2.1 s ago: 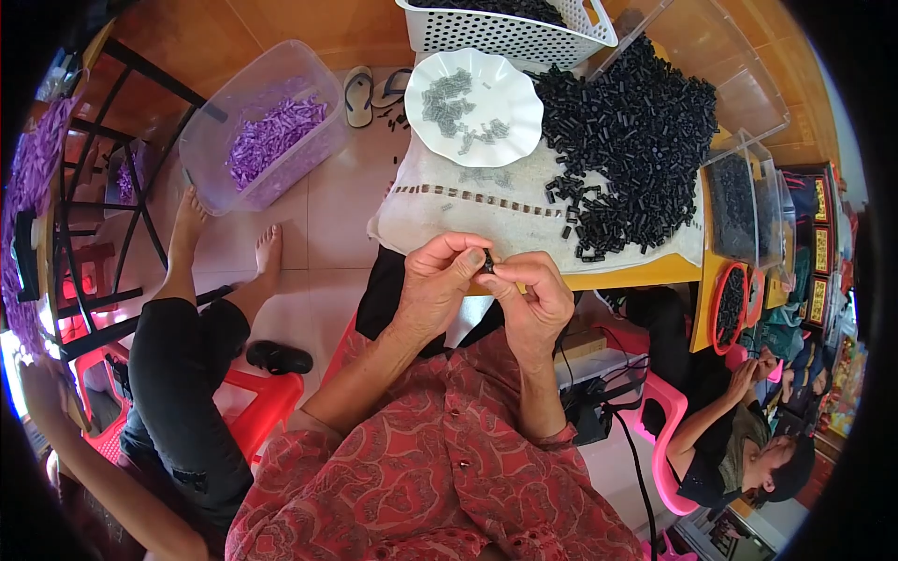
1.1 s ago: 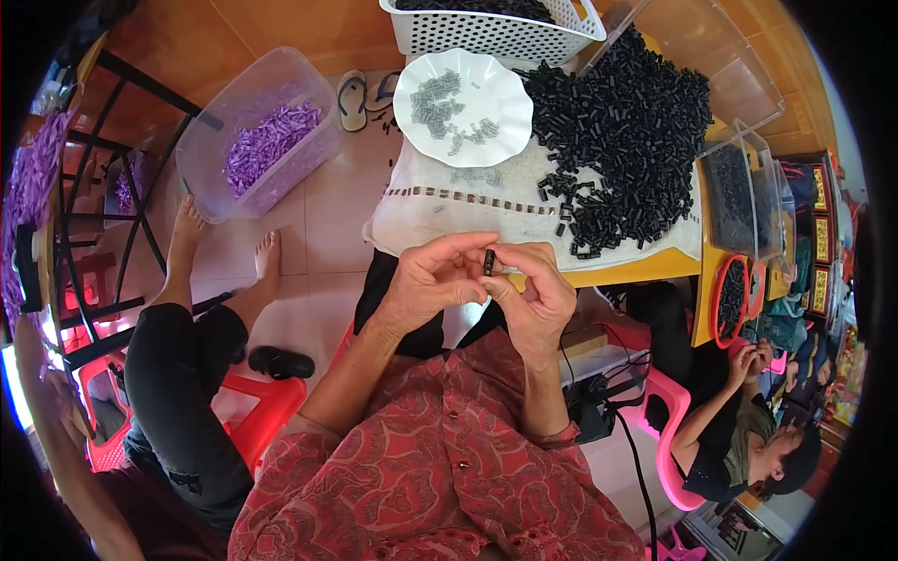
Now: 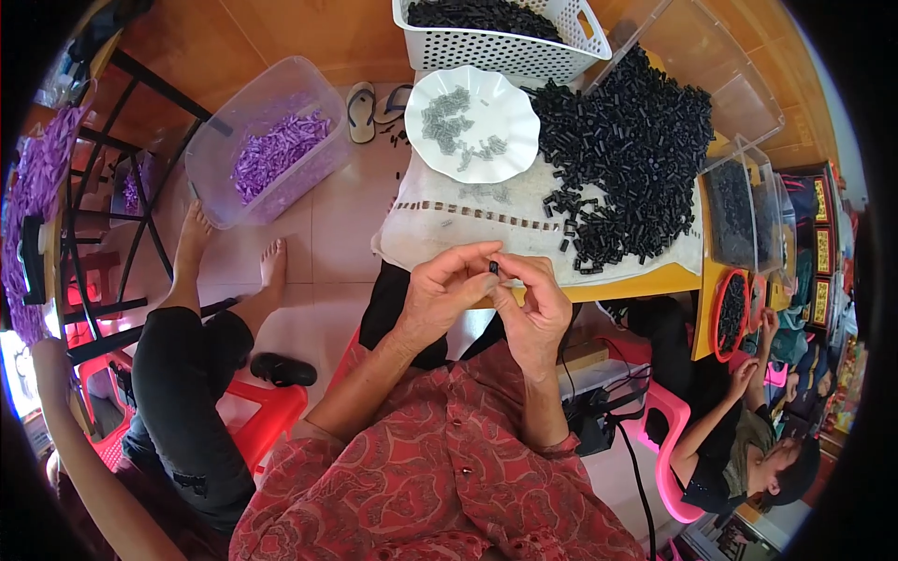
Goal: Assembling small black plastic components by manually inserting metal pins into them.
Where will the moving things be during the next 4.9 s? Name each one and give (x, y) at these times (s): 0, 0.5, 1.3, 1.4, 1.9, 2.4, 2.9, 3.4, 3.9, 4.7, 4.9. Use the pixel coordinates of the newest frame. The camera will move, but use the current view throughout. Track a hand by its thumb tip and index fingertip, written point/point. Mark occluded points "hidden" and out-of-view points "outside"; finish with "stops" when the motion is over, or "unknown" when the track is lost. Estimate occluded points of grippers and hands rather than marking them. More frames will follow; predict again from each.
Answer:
small black plastic clip: (494, 266) (479, 244) hidden hidden hidden hidden hidden hidden hidden hidden hidden
small black plastic piece: (564, 244) (564, 244) (564, 244) (564, 244) (564, 244) (550, 248) (534, 251) (499, 253) (472, 254) (456, 248) (452, 245)
small black plastic piece: hidden hidden hidden hidden hidden hidden (559, 230) (518, 242) hidden hidden hidden
left hand: (491, 285)/(498, 245) (475, 248)/(480, 228) (483, 53)/(477, 51) (485, 105)/(485, 99) (494, 255)/(497, 249) (548, 252)/(555, 239) (531, 264)/(538, 246) (499, 269)/(503, 244) (467, 260)/(477, 244) (448, 256)/(457, 233) (439, 251)/(454, 232)
right hand: (491, 286)/(506, 260) (490, 280)/(499, 248) (555, 286)/(560, 278) (565, 279)/(570, 272) (573, 241)/(575, 231) (573, 240)/(573, 230) (569, 241)/(571, 235) (523, 250)/(529, 241) (517, 247)/(518, 241) (497, 228)/(502, 223) (495, 239)/(500, 238)

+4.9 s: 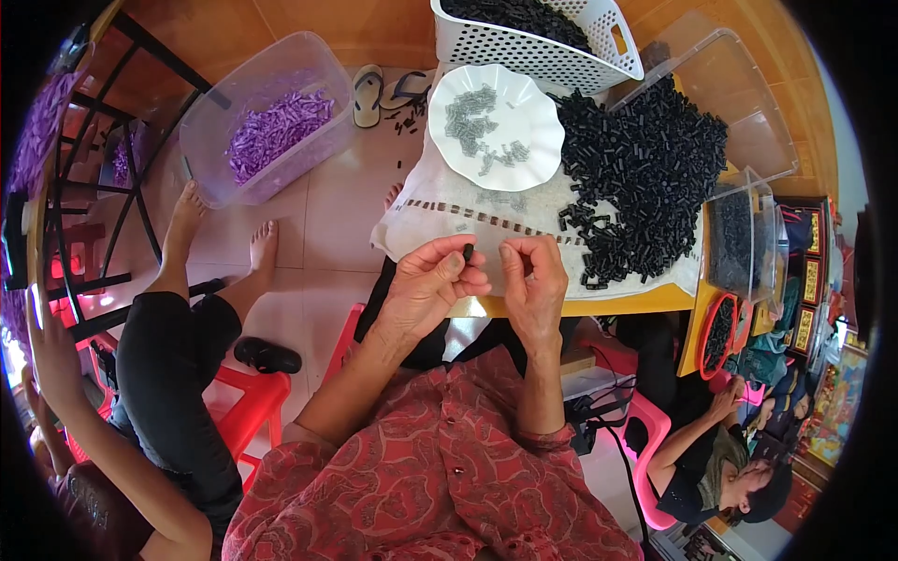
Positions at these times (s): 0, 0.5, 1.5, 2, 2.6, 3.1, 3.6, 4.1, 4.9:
small black plastic piece: (467, 252) (469, 256) (480, 268) (481, 273) (479, 272) (482, 269) (469, 261) stops
small black plastic piece: hidden hidden hidden hidden hidden (523, 255) (523, 255) (520, 256) (478, 275)
left hand: (453, 257)/(469, 238) (455, 261)/(466, 237) (469, 267)/(485, 259) (472, 270)/(485, 267) (464, 266)/(480, 256) (461, 262)/(481, 255) (455, 258)/(470, 246) stops
right hand: (510, 249)/(515, 248) (493, 271)/(496, 267) (500, 273)/(502, 275) (494, 275)/(500, 282) (486, 283)/(494, 268) (485, 283)/(497, 273) (544, 278)/(549, 267) (526, 263)/(531, 255) (480, 289)/(488, 280)

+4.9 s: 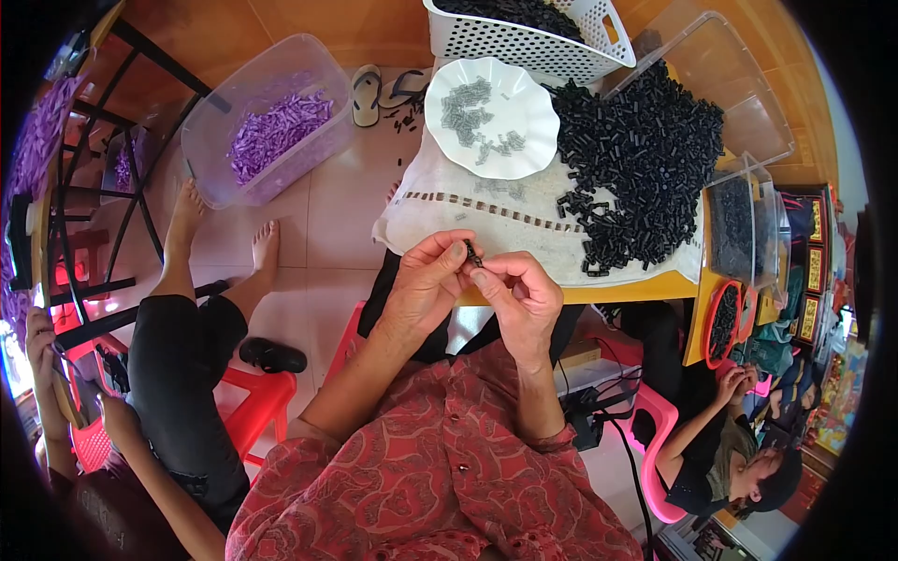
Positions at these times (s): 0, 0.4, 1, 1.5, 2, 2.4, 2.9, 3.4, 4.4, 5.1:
small black plastic piece: (470, 251) (472, 252) (472, 253) (472, 253) (472, 254) (476, 261) (483, 265) (488, 267) (476, 263) (494, 188)
left hand: (455, 247)/(467, 233) (458, 249)/(469, 236) (458, 251)/(469, 236) (457, 253)/(468, 238) (459, 254)/(468, 241) (463, 257)/(476, 242) (469, 264)/(479, 230) (480, 295)/(489, 242) (471, 261)/(480, 235) (490, 199)/(496, 179)
right hand: (480, 276)/(488, 267) (480, 276)/(487, 269) (478, 275)/(488, 270) (477, 273)/(486, 270) (477, 271)/(490, 267) (475, 274)/(498, 253) (473, 281)/(491, 251) (486, 280)/(503, 257) (489, 282)/(498, 252) (558, 221)/(567, 215)

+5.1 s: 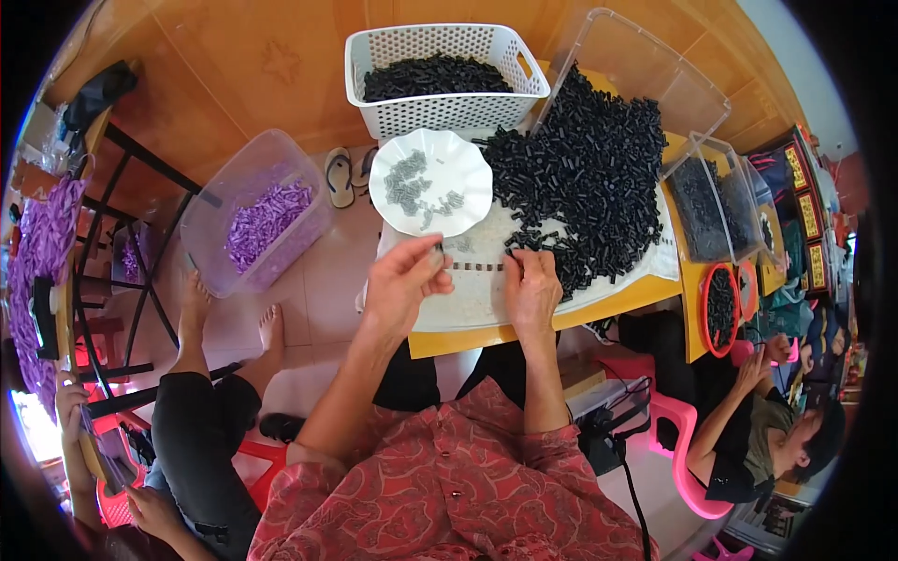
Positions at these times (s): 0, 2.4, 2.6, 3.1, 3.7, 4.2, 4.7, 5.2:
small black plastic piece: hidden (423, 282) (424, 283) (439, 291) (440, 293) (445, 295) (446, 292) (453, 300)
left hand: (436, 257)/(440, 238) (408, 283)/(421, 272) (411, 287)/(421, 270) (431, 302)/(435, 276) (426, 294)/(437, 279) (431, 296)/(443, 280) (433, 293)/(447, 282) (441, 300)/(454, 289)
right hand: (513, 260)/(520, 253) (449, 258)/(454, 254) (454, 264)/(462, 264) (469, 297)/(475, 295) (456, 306)/(460, 305) (455, 305)/(459, 306) (469, 302)/(473, 308) (513, 302)/(516, 298)

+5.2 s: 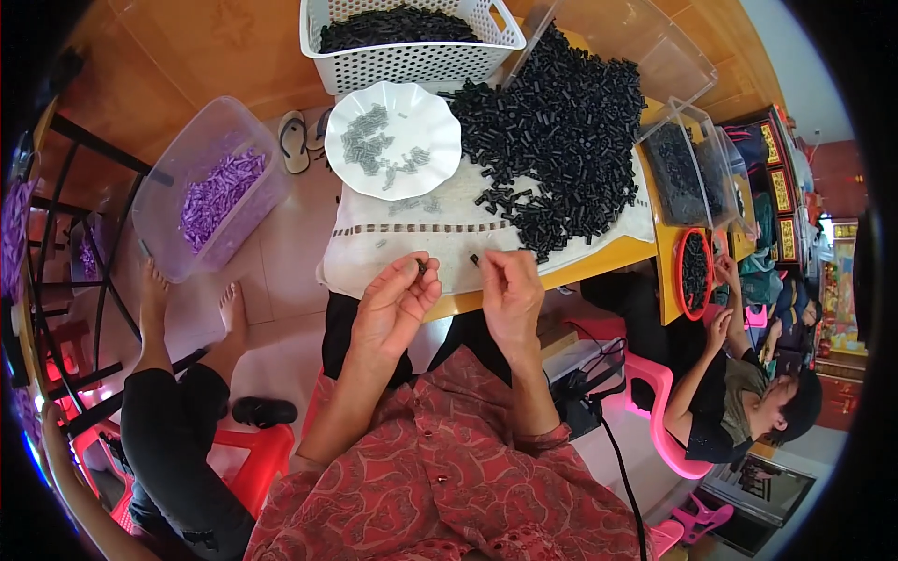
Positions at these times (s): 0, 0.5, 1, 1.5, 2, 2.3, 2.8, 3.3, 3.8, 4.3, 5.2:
small black plastic piece: hidden hidden hidden hidden hidden hidden (490, 211) (463, 253) (452, 269) (441, 277) (432, 277)
right hand: (486, 265)/(490, 261) (540, 263)/(543, 252) (524, 241)/(526, 231) (525, 241)/(522, 223) (512, 231)/(513, 221) (499, 217)/(499, 208) (495, 217)/(497, 209) (471, 258)/(467, 250) (461, 280)/(463, 264) (448, 288)/(452, 276) (439, 290)/(441, 280)

